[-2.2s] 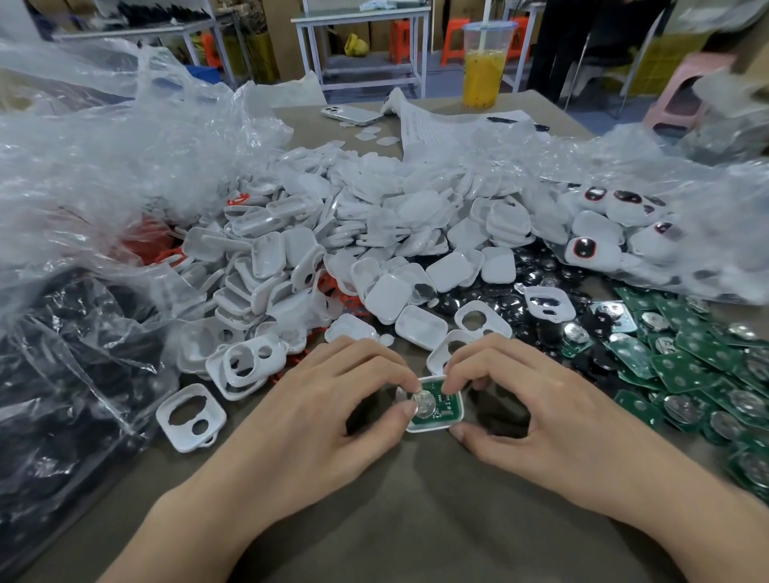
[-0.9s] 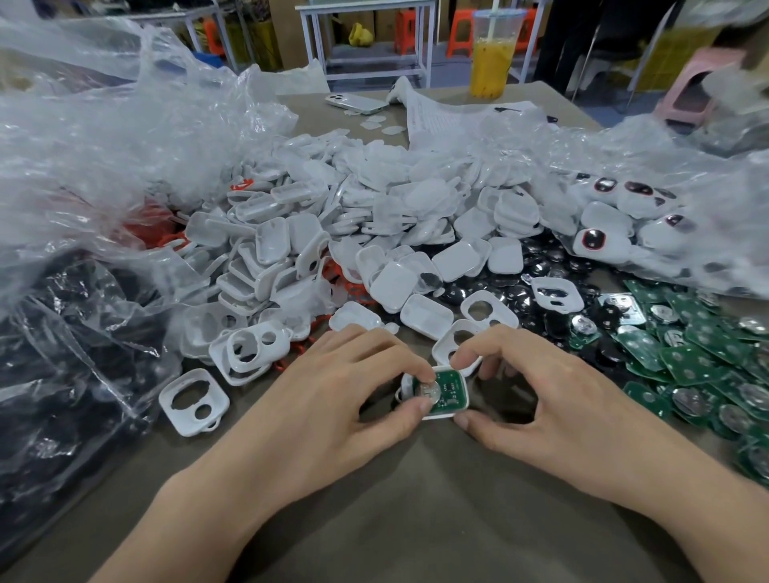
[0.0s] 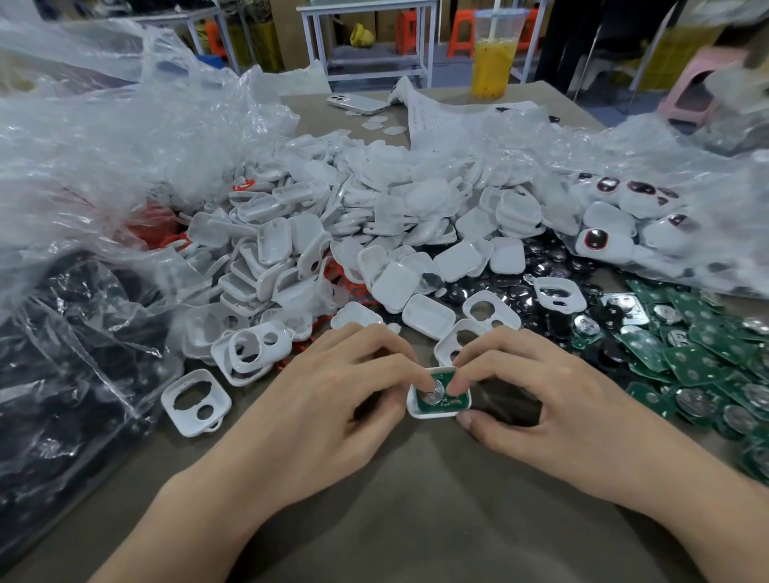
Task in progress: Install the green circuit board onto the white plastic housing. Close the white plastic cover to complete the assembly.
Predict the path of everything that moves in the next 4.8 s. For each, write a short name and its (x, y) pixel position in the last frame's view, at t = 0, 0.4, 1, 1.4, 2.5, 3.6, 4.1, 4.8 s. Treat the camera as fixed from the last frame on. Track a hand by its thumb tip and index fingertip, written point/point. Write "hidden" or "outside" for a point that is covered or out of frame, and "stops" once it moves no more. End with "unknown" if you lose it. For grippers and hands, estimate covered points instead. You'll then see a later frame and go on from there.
white plastic cover: (429, 316) (429, 316) (429, 316) (429, 316) (429, 316) (429, 316) (435, 320) (432, 282)
white shell with two holes: (559, 295) (559, 295) (558, 314) (519, 300) (464, 316) (576, 271) stops
white shell with two holes: (458, 343) (458, 343) (458, 343) (458, 343) (458, 343) (484, 327) (514, 318) hidden
white shell with two holes: (490, 313) (490, 313) (490, 313) hidden hidden hidden (524, 291) hidden
left hand: (405, 383)/(432, 388) (384, 360)/(419, 355) (370, 347)/(406, 339) (397, 333)/(416, 318) (425, 322)/(432, 308) (382, 333)/(388, 310) (417, 328)/(424, 304) (411, 268)/(432, 266)
right hand: (461, 426)/(448, 399) (488, 356)/(475, 344) (537, 324)/(535, 304) (547, 280)/(518, 262) (509, 313)/(484, 314) (498, 314)/(495, 314) (546, 284)/(554, 257) (464, 277)/(450, 260)

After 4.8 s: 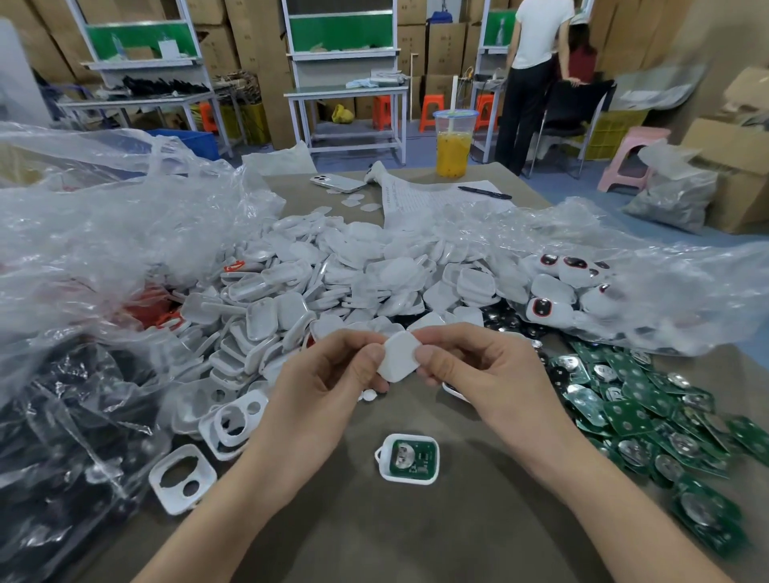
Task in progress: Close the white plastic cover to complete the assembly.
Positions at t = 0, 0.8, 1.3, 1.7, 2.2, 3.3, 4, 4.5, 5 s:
white plastic cover: (398, 356) (413, 381) (399, 362) (403, 358) (395, 362) (411, 369) (413, 371) (358, 371) (364, 393)
left hand: (377, 348)/(395, 345) (400, 376)/(421, 346) (389, 355)/(384, 349) (397, 364)/(387, 346) (388, 357)/(385, 354) (409, 370)/(425, 362) (396, 368)/(407, 365) (350, 393)/(349, 368) (369, 414)/(368, 390)
right hand: (422, 355)/(410, 340) (419, 346)/(421, 360) (403, 381)/(397, 344) (407, 380)/(408, 357) (399, 390)/(396, 356) (426, 350)/(420, 344) (435, 361)/(430, 361) (421, 445)/(417, 383) (421, 488)/(412, 457)

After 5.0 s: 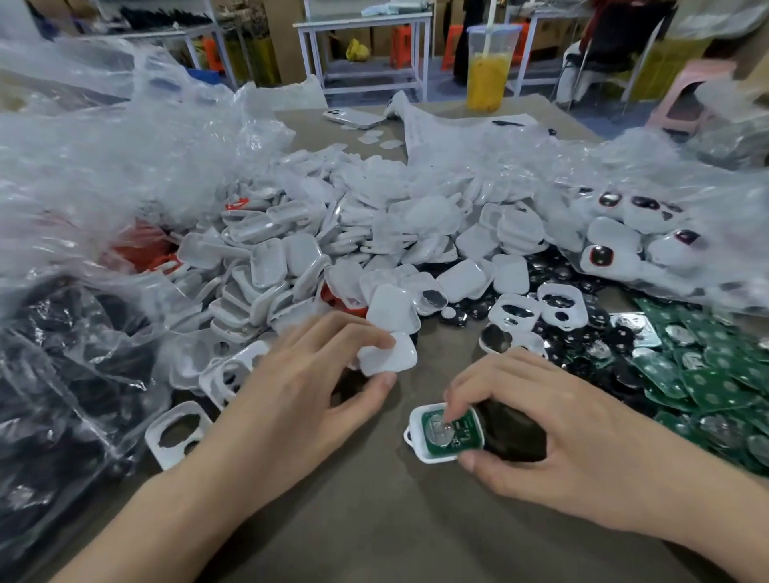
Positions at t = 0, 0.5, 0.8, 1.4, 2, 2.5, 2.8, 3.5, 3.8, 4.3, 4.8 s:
left hand: (394, 377)/(393, 350) (389, 389)/(388, 358) (392, 390)/(390, 360) (446, 455)/(443, 426) (445, 452)/(442, 426) (446, 451)/(443, 426) (409, 394)/(423, 387) (417, 412)/(422, 390) (439, 428)/(442, 409) (444, 438)/(452, 417) (445, 436)/(453, 415)
right hand: (458, 467)/(447, 431) (456, 470)/(435, 444) (463, 479)/(444, 425) (454, 476)/(443, 385) (465, 486)/(442, 395) (468, 490)/(453, 414) (467, 482)/(454, 425) (470, 471)/(435, 377) (469, 471)/(430, 370) stops

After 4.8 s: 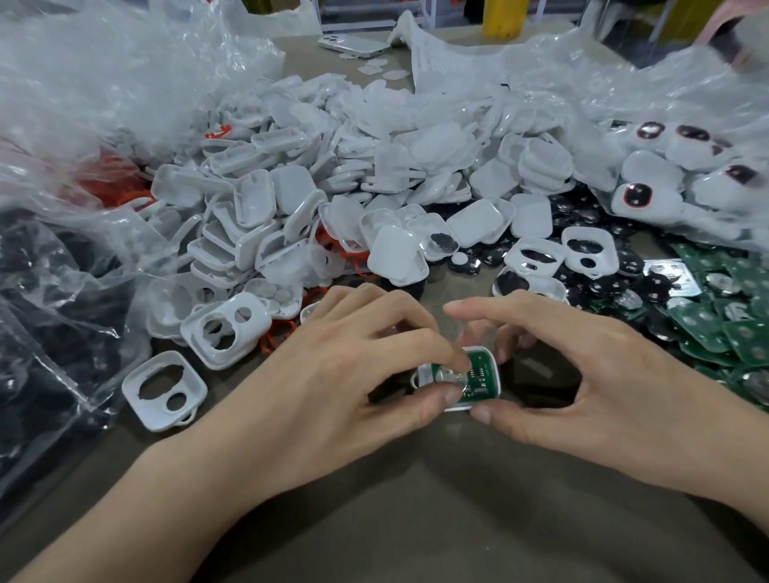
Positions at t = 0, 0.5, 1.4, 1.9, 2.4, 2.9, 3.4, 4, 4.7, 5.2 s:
green circuit board: (464, 376) (468, 375) (477, 375) (477, 375) (477, 375) (477, 375) (474, 374) (481, 383) hidden hidden
white plastic housing with loop: (459, 379) (464, 377) (472, 376) (472, 376) (472, 376) (472, 376) (469, 377) (473, 386) (472, 380) (473, 379)
white plastic cover: hidden (380, 315) (463, 290) (478, 301) (491, 301) (434, 336) (415, 307) (444, 358) (463, 372) (466, 372)
left hand: (455, 387)/(463, 365) (389, 350)/(381, 319) (444, 278)/(458, 292) (451, 289)/(462, 293) (459, 300)/(465, 303) (430, 368)/(445, 334) (414, 339)/(425, 295) (446, 391)/(454, 352) (459, 406)/(472, 386) (455, 398)/(463, 384)
right hand: (478, 421)/(442, 315) (479, 421)/(446, 318) (525, 285)/(495, 298) (530, 298)/(494, 300) (529, 291)/(496, 294) (480, 429)/(455, 305) (483, 409)/(444, 304) (479, 413)/(447, 288) (474, 409)/(441, 314) (485, 401)/(444, 337)

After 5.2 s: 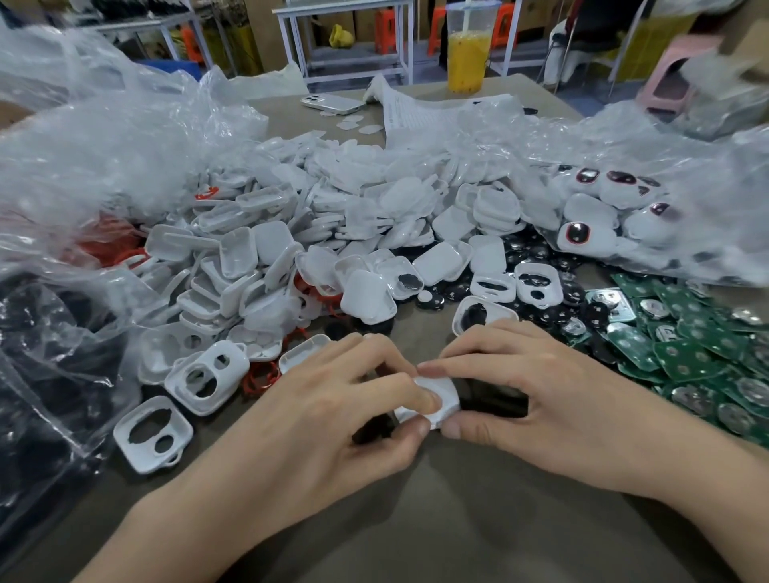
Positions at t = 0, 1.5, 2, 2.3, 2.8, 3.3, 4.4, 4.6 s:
right hand: (443, 427)/(410, 370) (447, 413)/(421, 376) (438, 427)/(415, 364) (438, 433)/(413, 358) (431, 433)/(412, 366) (437, 413)/(413, 365) (441, 423)/(428, 380) (439, 425)/(430, 384)

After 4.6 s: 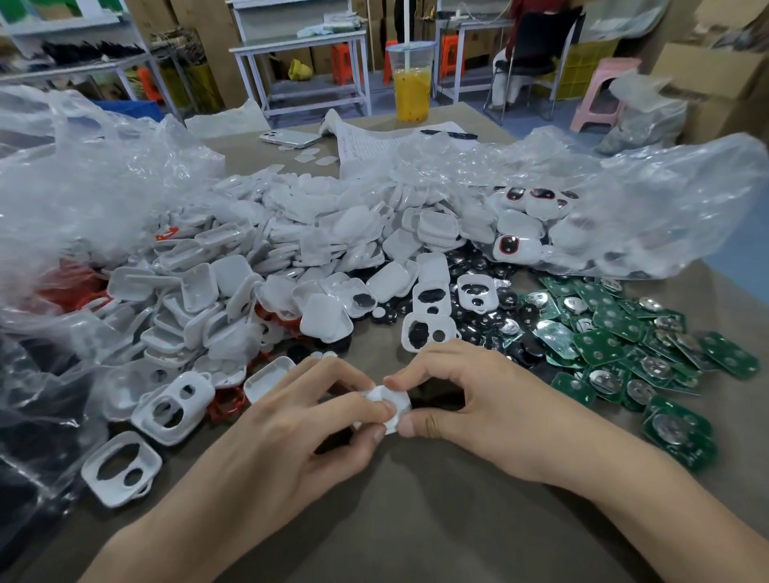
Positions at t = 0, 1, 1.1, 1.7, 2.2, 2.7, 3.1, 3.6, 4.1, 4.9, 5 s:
white shell with two holes: (429, 333) (429, 333) (429, 333) (429, 333) (429, 333) (429, 333) (429, 333) (429, 333) (429, 333) (409, 340) (403, 341)
left hand: (379, 427)/(387, 421) (380, 431)/(390, 423) (380, 433)/(390, 422) (385, 434)/(398, 422) (387, 437)/(402, 420) (381, 440)/(395, 428) (382, 439)/(394, 422) (384, 439)/(398, 422) (381, 444)/(396, 428) (384, 447)/(394, 435) (384, 448)/(395, 436)
right hand: (392, 428)/(383, 391) (387, 431)/(374, 400) (386, 423)/(373, 392) (391, 433)/(382, 384) (394, 379)/(395, 393) (400, 386)/(408, 394) (404, 415)/(437, 427) (409, 416)/(435, 398) (378, 379)/(415, 397) (394, 378)/(386, 404) (397, 380)/(386, 407)

